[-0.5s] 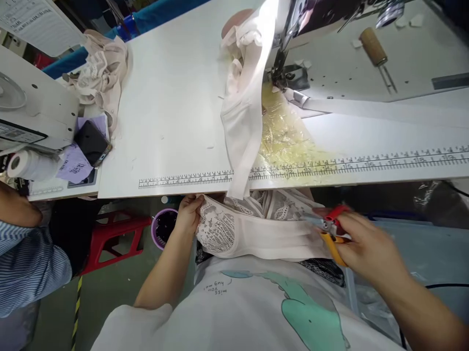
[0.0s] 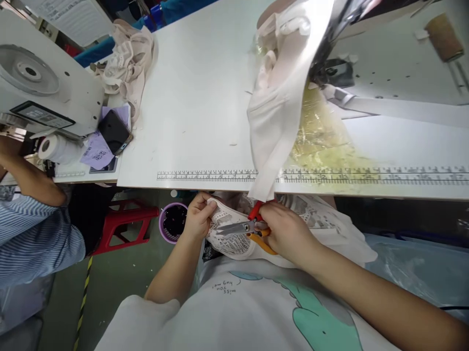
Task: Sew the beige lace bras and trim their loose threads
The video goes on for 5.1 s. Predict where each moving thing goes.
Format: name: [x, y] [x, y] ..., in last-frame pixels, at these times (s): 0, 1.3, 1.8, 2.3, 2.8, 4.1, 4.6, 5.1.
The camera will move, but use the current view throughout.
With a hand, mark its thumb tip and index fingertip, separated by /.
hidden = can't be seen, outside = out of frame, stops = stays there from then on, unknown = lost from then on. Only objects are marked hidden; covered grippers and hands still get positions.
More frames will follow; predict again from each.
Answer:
scissors with red and yellow handles: [253, 227] [264, 227] [257, 226] [285, 235] hidden [376, 247] [350, 242] [356, 241]
beige lace bra: [242, 234] [234, 241] [250, 248] [267, 246] [272, 242] [280, 243] [271, 237] [265, 228]
left hand: [218, 202]/[212, 206] [213, 223]/[211, 223] [241, 239]/[246, 233] [249, 230]/[244, 236] [247, 224]/[246, 228] [239, 230]/[252, 233] [244, 212]/[244, 219] [327, 239]/[320, 239]
right hand: [262, 224]/[255, 226] [247, 237]/[262, 235] [255, 238]/[261, 233] [288, 240]/[297, 239] unknown

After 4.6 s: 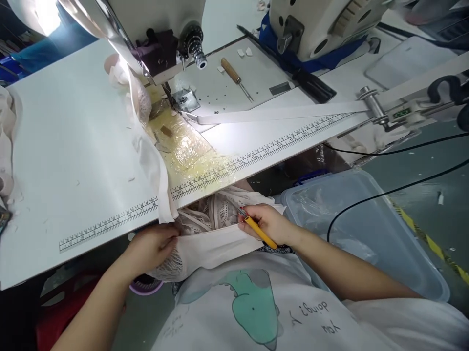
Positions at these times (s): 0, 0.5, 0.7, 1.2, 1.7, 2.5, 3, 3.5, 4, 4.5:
scissors with red and yellow handles: [251, 222] [252, 220] [255, 222] [254, 223] [255, 226] [250, 229] [253, 229] [252, 232] [265, 220] [266, 228]
beige lace bra: [202, 251] [193, 245] [190, 240] [190, 240] [197, 240] [213, 240] [213, 242] [213, 243] [214, 245] [210, 251]
left hand: [175, 239]/[178, 245] [237, 229]/[236, 230] [233, 226]/[233, 231] [235, 228]/[237, 230] [223, 227]/[222, 233] [215, 220]/[213, 226] [216, 221]/[213, 227] [221, 224]/[216, 229] [220, 223]/[215, 229] [216, 224]/[211, 227]
right hand: [237, 228]/[249, 228] [237, 229]/[248, 228] [239, 232]/[246, 226] [237, 230]/[252, 231] [246, 246]/[254, 223] [243, 249]/[258, 237] [243, 242]/[263, 239] [245, 246]/[261, 238] [246, 233]/[271, 225] [248, 232]/[248, 222]

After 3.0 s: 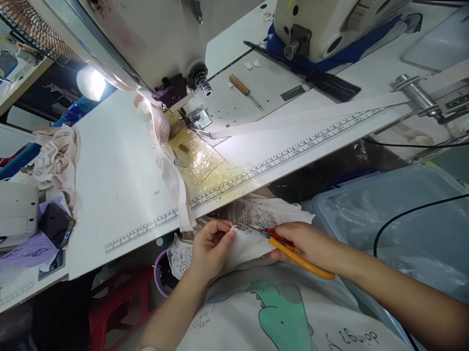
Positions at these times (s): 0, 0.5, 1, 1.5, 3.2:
scissors with red and yellow handles: [275, 240] [274, 242] [287, 231] [289, 240] [260, 184]
beige lace bra: [231, 252] [231, 252] [232, 254] [229, 260] [196, 302]
left hand: [233, 230]/[231, 236] [239, 234]/[234, 238] [238, 233]/[233, 238] [234, 233]/[230, 236] [146, 236]/[157, 228]
right hand: [265, 252]/[288, 252] [267, 258]/[285, 250] [266, 243]/[294, 237] [268, 243]/[268, 232] [233, 186]/[235, 176]

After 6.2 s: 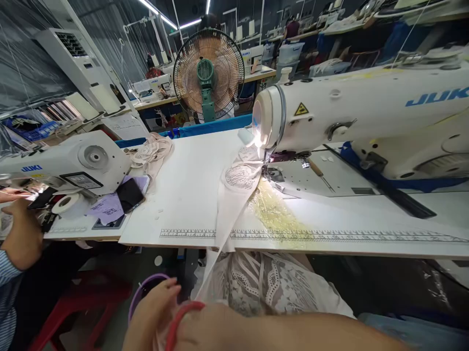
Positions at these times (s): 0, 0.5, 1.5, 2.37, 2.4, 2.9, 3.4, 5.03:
scissors with red and yellow handles: [183, 322] [248, 254] [223, 254] [218, 239] [218, 239] [216, 230] hidden [305, 307]
beige lace bra: [204, 303] [227, 305] [243, 290] [245, 283] [245, 283] [243, 280] [226, 284] [271, 339]
beige lace bra: [238, 183] [240, 184] [248, 184] [249, 181] [249, 181] [246, 183] [236, 183] [241, 180]
right hand: [183, 348]/[184, 350] [254, 262]/[254, 264] [243, 259]/[246, 255] [238, 247]/[239, 244] [238, 246]/[239, 243] [230, 242]/[232, 240] unknown

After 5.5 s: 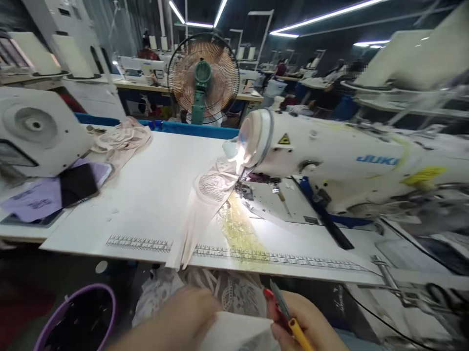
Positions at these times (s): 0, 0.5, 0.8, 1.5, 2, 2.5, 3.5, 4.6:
scissors with red and yellow handles: [287, 317] [289, 311] [250, 332] [259, 349] [251, 350] outside [299, 319] [279, 234]
beige lace bra: [242, 332] [234, 317] [222, 349] [205, 344] [205, 348] outside outside [220, 328]
left hand: [219, 319]/[222, 329] [215, 311]/[213, 327] unknown
right hand: [272, 317]/[280, 329] [268, 311]/[274, 310] [236, 339]/[256, 345] [244, 345]/outside [232, 342]/outside outside [273, 332]/[268, 312] [283, 241]/[294, 244]

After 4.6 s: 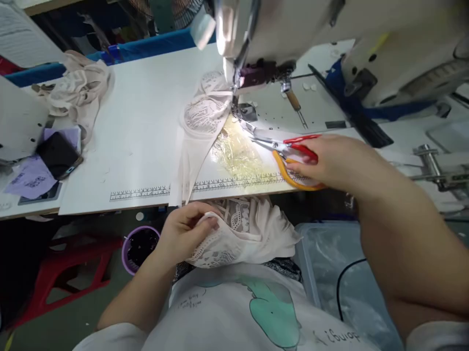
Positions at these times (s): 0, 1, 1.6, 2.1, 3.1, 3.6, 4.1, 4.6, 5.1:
beige lace bra: [224, 244] [209, 260] [220, 287] [227, 283] [222, 254] [220, 260] [220, 260] [216, 258] [213, 253]
left hand: [217, 220]/[219, 218] [168, 259]/[182, 257] [187, 306]/[177, 317] [192, 331]/[177, 332] [190, 263]/[199, 269] [187, 268]/[193, 266] [186, 267]/[198, 265] [191, 260]/[199, 268] [187, 249]/[191, 260]
right hand: [288, 158]/[302, 160] [235, 249]/[229, 250] [253, 300]/[259, 301] [269, 297]/[287, 311] [256, 250]/[260, 259] [255, 269]/[241, 256] [254, 264]/[250, 265] [246, 253]/[246, 259] [242, 247]/[243, 245]

